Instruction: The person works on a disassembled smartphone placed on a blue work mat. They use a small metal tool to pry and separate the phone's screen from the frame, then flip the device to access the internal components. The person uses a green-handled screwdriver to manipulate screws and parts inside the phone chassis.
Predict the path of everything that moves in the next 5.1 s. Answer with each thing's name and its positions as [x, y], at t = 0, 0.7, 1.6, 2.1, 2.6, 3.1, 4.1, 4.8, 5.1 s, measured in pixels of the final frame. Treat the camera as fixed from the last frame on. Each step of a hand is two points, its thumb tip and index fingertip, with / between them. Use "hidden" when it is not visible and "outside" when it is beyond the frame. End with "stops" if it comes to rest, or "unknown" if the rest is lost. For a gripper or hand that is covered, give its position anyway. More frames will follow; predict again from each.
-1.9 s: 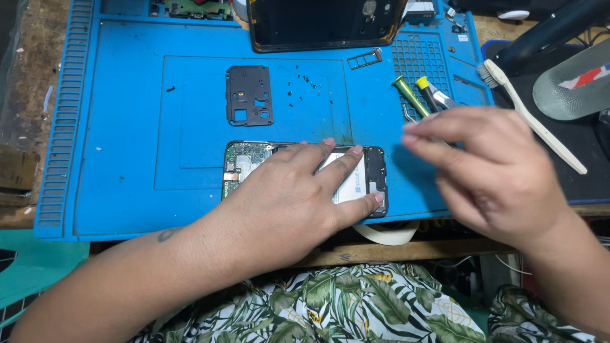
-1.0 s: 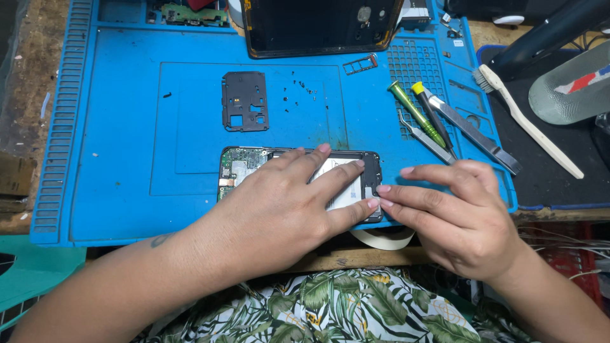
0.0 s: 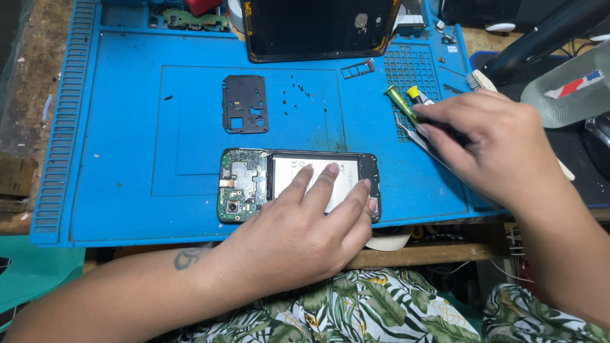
green-handled screwdriver: [409, 112] [526, 89] [411, 92] [369, 36] [367, 51] stops
left hand: [348, 235]/[360, 200] [350, 230]/[359, 198] [352, 230]/[357, 200] [353, 231]/[360, 199] [355, 227]/[361, 195] stops
right hand: [422, 130]/[422, 109] [484, 123]/[481, 103] [421, 98]/[420, 87] [362, 50]/[365, 60] [353, 78]/[366, 54] [353, 79]/[366, 52] [359, 69]/[368, 52] stops

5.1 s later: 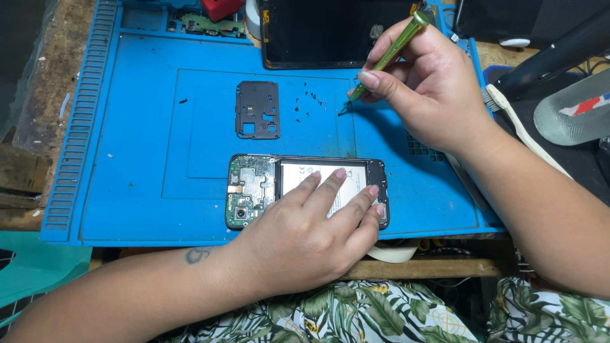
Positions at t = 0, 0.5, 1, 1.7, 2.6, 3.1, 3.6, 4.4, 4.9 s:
green-handled screwdriver: [385, 60] [385, 60] [388, 58] [425, 42] [421, 103] [418, 103] [408, 128] [398, 145] [396, 147]
tiny black screw: [339, 114] [339, 114] [340, 113] [366, 113] [376, 159] [376, 158] hidden hidden hidden
right hand: [369, 77]/[377, 60] [369, 77]/[378, 63] [372, 76]/[382, 60] [405, 68]/[417, 36] [406, 130]/[439, 38] [403, 130]/[430, 42] [405, 145]/[417, 88] [399, 154]/[405, 130] [401, 156]/[401, 131]

